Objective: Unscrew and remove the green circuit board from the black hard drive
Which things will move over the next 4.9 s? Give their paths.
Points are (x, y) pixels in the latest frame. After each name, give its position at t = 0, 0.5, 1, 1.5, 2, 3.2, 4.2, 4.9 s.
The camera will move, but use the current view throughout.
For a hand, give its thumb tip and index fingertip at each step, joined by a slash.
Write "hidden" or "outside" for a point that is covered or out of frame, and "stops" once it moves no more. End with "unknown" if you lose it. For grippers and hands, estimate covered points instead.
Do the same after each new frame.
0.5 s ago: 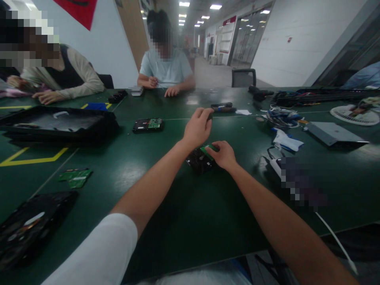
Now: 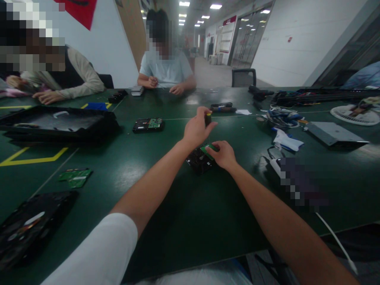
left hand: (214, 123)/(211, 111) (210, 121)/(214, 111) (213, 122)/(214, 112) (214, 122)/(211, 111) (211, 121)/(213, 112) (213, 119)/(220, 113) (216, 124)/(219, 112) (218, 124)/(215, 115)

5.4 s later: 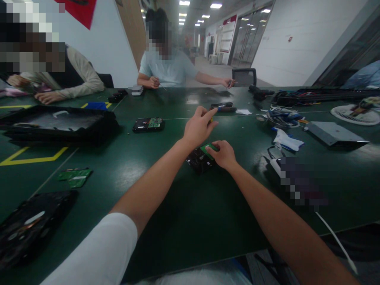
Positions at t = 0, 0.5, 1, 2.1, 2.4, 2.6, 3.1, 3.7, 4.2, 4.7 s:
left hand: (216, 122)/(217, 110) (213, 121)/(216, 112) (211, 118)/(215, 111) (214, 112)/(212, 113) (214, 111)/(215, 116) (216, 113)/(217, 117) (214, 113)/(214, 115) (211, 112)/(212, 115) stops

